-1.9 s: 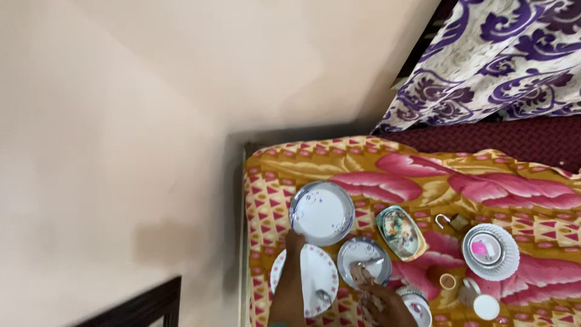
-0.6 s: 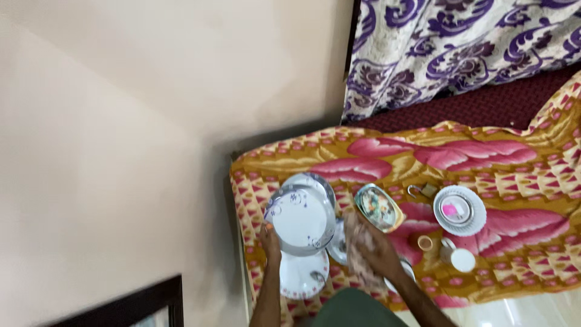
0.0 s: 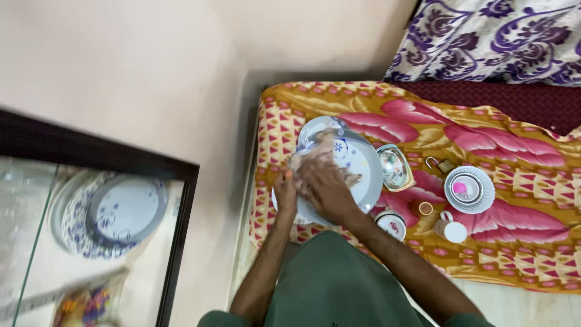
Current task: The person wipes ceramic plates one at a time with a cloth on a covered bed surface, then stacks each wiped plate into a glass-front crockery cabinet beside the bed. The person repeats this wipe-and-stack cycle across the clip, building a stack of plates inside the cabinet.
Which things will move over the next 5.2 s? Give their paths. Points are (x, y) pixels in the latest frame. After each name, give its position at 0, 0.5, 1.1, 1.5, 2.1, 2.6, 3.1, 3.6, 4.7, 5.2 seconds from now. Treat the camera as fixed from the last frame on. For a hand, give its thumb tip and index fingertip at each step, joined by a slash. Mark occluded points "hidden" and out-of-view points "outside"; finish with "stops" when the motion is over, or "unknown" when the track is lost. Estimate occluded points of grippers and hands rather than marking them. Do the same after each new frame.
pinkish-brown patterned cloth: (320, 161) (284, 168) (276, 199) (279, 226) (275, 234) (274, 235) (279, 232) (290, 231) (362, 217) (360, 212)
grey-rimmed blue floral plate: (338, 180) (312, 197) (241, 224) (162, 245) (144, 212) (141, 209) (136, 214) (133, 222) stops
grey-rimmed blue floral plate: (320, 130) (320, 130) (320, 130) (320, 130) (320, 130) (320, 130) (320, 130) (320, 130) (324, 143) (317, 144)
left hand: (289, 171)/(292, 171) (259, 192)/(267, 204) (189, 246)/(207, 251) (137, 268)/(131, 266) (132, 228)/(123, 224) (131, 231)/(106, 215) (128, 228)/(99, 223) (192, 219)/(180, 205) (309, 157)/(301, 160) (298, 160)/(290, 162)
right hand: (305, 194)/(305, 169) (276, 188)/(271, 165) (282, 211)/(271, 212) (269, 219)/(265, 211) (267, 228)/(263, 217) (265, 229)/(263, 218) (271, 226)/(269, 216) (281, 220)/(280, 213) (359, 206)/(359, 202) (357, 199)/(356, 198)

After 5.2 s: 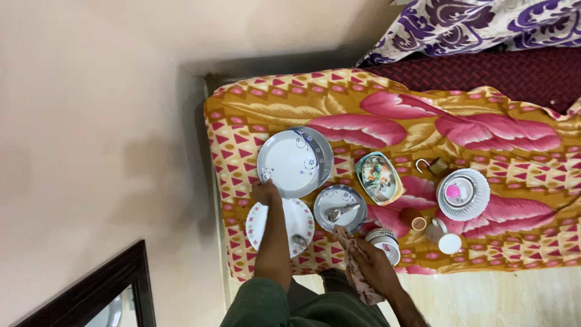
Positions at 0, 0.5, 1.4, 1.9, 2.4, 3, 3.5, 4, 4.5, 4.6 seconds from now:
pinkish-brown patterned cloth: (357, 265) (365, 203) (334, 237) outside (246, 300) outside (254, 326) (251, 326) (254, 321) (256, 319)
grey-rimmed blue floral plate: (290, 163) (295, 175) (293, 267) (236, 319) outside outside outside outside outside outside
left hand: (270, 178)/(261, 181) (261, 179)/(262, 179) (241, 256)/(249, 253) outside/(194, 315) outside outside outside outside outside outside
right hand: (352, 250)/(349, 243) (373, 203)/(376, 191) (320, 268)/(325, 241) outside (266, 305)/(250, 301) outside/(242, 323) (264, 326)/(251, 317) outside/(251, 319) (268, 321)/(255, 312) (271, 319)/(257, 309)

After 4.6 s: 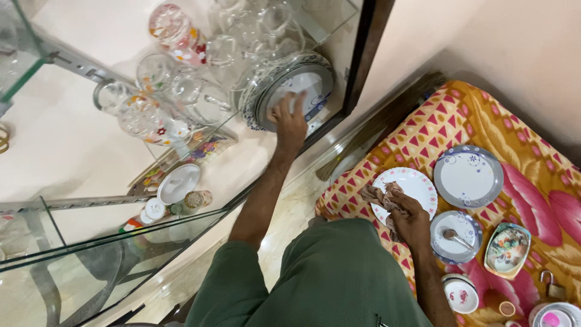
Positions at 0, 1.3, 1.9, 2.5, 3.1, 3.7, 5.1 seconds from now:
pinkish-brown patterned cloth: (383, 202) (474, 252) (486, 255) (486, 249) (512, 196) (448, 205) (387, 210)
grey-rimmed blue floral plate: (468, 176) (467, 179) (470, 177) (467, 160) (461, 177) (465, 188) (313, 139)
left hand: (298, 110)/(302, 92) (432, 174)/(427, 171) (438, 172)/(425, 169) (444, 147)/(436, 147) (423, 147)/(414, 161) (410, 161)/(409, 163) (295, 143)/(287, 126)
right hand: (395, 211)/(392, 198) (475, 263)/(481, 251) (484, 268)/(490, 257) (486, 263)/(493, 250) (507, 212)/(526, 201) (434, 229)/(435, 217) (391, 222)/(390, 207)

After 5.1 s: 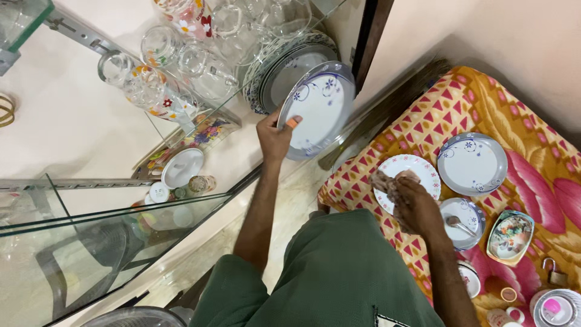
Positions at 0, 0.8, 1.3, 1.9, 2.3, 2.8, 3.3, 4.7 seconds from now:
pinkish-brown patterned cloth: (393, 188) (382, 196) (382, 193) (380, 189) (378, 187) (381, 186) (409, 173) (523, 206)
grey-rimmed blue floral plate: (317, 110) (322, 86) (326, 86) (309, 83) (303, 83) (299, 81) (293, 79) (293, 79)
left hand: (299, 117)/(290, 100) (301, 98)/(309, 80) (300, 102)/(308, 84) (293, 88)/(289, 73) (281, 93)/(278, 65) (285, 87)/(276, 66) (399, 174)/(401, 153) (455, 162)/(458, 148)
right hand: (397, 199)/(396, 185) (385, 199)/(385, 186) (387, 196)/(387, 185) (385, 193)/(384, 180) (384, 192)/(384, 179) (386, 191)/(387, 178) (430, 175)/(414, 166) (543, 225)/(529, 232)

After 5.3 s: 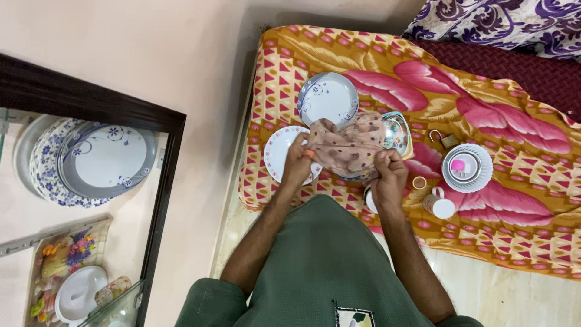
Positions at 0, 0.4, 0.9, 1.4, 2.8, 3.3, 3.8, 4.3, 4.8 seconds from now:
pinkish-brown patterned cloth: (347, 145) (342, 143) (344, 137) (347, 148) (368, 174) (367, 167) (354, 125) (279, 162) (291, 153)
grey-rimmed blue floral plate: (328, 101) (328, 101) (328, 101) (328, 101) (328, 101) (308, 108) (306, 134) (310, 171) (289, 178)
left hand: (311, 154)/(315, 132) (290, 120)/(283, 104) (334, 142)/(334, 132) (333, 149)/(336, 143) (302, 115)/(295, 114) (285, 105)/(281, 104) (268, 131)/(275, 134) (269, 156)/(277, 170) (254, 166)/(257, 177)
right hand: (381, 152)/(379, 158) (383, 143)/(377, 146) (396, 131)/(400, 128) (383, 145)/(357, 135) (370, 184)/(378, 171) (368, 179)/(375, 160) (352, 140)/(365, 118) (274, 185)/(271, 153) (284, 162)/(284, 135)

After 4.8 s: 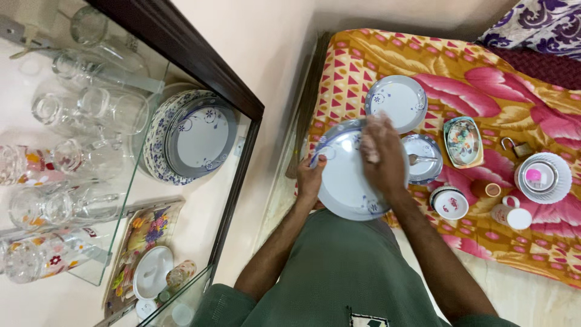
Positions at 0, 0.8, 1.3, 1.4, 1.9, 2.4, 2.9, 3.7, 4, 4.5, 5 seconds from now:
pinkish-brown patterned cloth: (373, 141) (319, 149) (300, 214) (307, 201) (327, 177) (315, 182) (317, 184) (316, 182) (316, 182) (326, 182) (329, 183)
grey-rimmed blue floral plate: (360, 170) (336, 172) (287, 173) (277, 180) (210, 179) (201, 148) (206, 140) stops
left hand: (324, 156)/(323, 168) (296, 166)/(300, 170) (248, 186)/(255, 187) (241, 196)/(245, 195) (192, 200)/(185, 196) (182, 176)/(174, 157) (191, 151)/(183, 145) (203, 153)/(194, 131) (243, 145)/(240, 135) (235, 147)/(233, 132) (231, 150)/(228, 131)
right hand: (363, 149)/(369, 122) (316, 166)/(307, 141) (316, 226)/(291, 221) (317, 211)/(297, 205) (329, 187)/(323, 175) (317, 194)/(307, 178) (317, 193)/(310, 179) (312, 188)/(311, 179) (314, 189)/(310, 179) (322, 187)/(320, 176) (326, 188)/(325, 177)

